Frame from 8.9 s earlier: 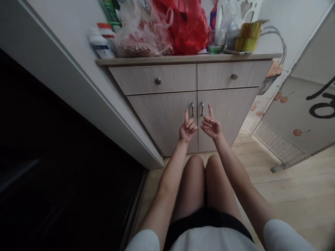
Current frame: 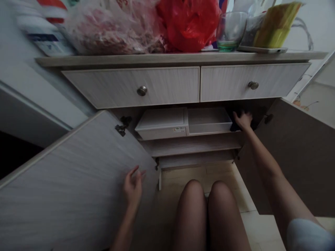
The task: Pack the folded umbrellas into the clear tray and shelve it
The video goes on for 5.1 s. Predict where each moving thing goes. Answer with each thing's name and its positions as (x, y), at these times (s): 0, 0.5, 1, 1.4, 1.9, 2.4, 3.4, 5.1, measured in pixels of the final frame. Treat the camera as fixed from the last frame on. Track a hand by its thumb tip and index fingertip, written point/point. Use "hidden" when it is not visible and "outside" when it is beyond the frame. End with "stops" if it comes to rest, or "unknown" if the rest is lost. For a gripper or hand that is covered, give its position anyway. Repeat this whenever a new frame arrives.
left wooden cabinet door: (84, 195) (108, 188) (130, 181) (158, 162) (164, 148) (163, 144) (163, 143) (162, 147)
right wooden cabinet door: (291, 160) (283, 161) (275, 161) (246, 147) (234, 139) (234, 137) (234, 138) (236, 141)

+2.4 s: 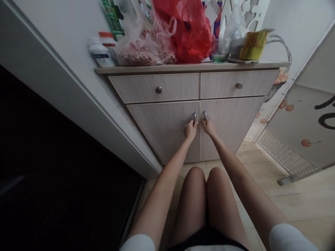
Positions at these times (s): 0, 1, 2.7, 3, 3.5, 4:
left wooden cabinet door: (170, 132) (169, 133) (169, 134) (169, 134) (169, 133) (169, 142)
right wooden cabinet door: (228, 129) (228, 129) (228, 131) (228, 131) (228, 130) (234, 136)
left hand: (196, 122)/(196, 124) (195, 124)/(195, 124) (191, 115)/(195, 127) (197, 119)/(196, 119) (196, 121)/(197, 122) (190, 137)/(192, 140)
right hand: (202, 120)/(202, 122) (202, 120)/(203, 121) (210, 115)/(206, 124) (204, 116)/(205, 116) (204, 119)/(202, 120) (215, 131)/(214, 134)

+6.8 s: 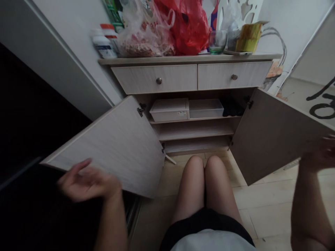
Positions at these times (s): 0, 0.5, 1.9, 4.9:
clear plastic tray: (205, 108) (206, 109) (208, 130) (205, 149)
navy blue folded umbrella: (228, 107) (228, 107) (228, 107) (208, 130)
left hand: (85, 173)/(81, 169) (191, 115)/(191, 115) (186, 138)/(189, 138) (184, 151)/(187, 152)
right hand: outside/(331, 131) (224, 112)/(222, 111) (232, 135)/(230, 137) (223, 134)/(219, 128)

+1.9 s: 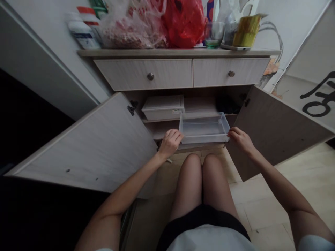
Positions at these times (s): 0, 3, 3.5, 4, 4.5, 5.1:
clear plastic tray: (204, 129) (201, 149) stops
navy blue folded umbrella: (222, 105) (205, 130) (197, 144) (196, 142) (196, 142) (198, 140)
left hand: (181, 138)/(184, 137) (179, 151)/(183, 152) stops
right hand: (229, 134)/(226, 136) (219, 133)/(215, 127) (211, 144)/(204, 138) (211, 142)/(206, 137) (208, 142)/(207, 137) (226, 111)/(229, 109)

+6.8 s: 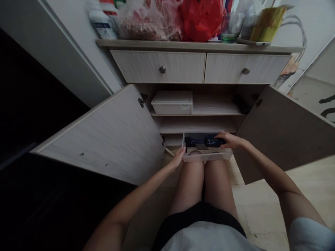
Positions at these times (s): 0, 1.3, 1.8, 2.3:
black patterned folded umbrella: (241, 105) (241, 105) (235, 102) (220, 107)
right hand: (220, 147)/(213, 140) (240, 112)/(243, 109) (231, 109)/(240, 105) (228, 116)/(228, 111)

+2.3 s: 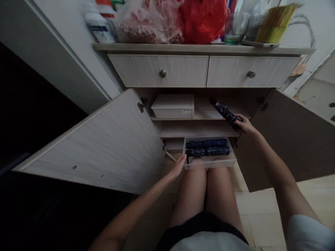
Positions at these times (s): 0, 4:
clear plastic tray: (209, 153) (228, 142)
white plastic box: (173, 106) (171, 138)
navy blue folded umbrella: (207, 144) (227, 134)
dark blue patterned folded umbrella: (208, 151) (227, 142)
black patterned folded umbrella: (227, 114) (228, 151)
left hand: (187, 153)/(190, 154) (146, 144)/(149, 141)
right hand: (232, 120)/(232, 115) (251, 138)/(243, 141)

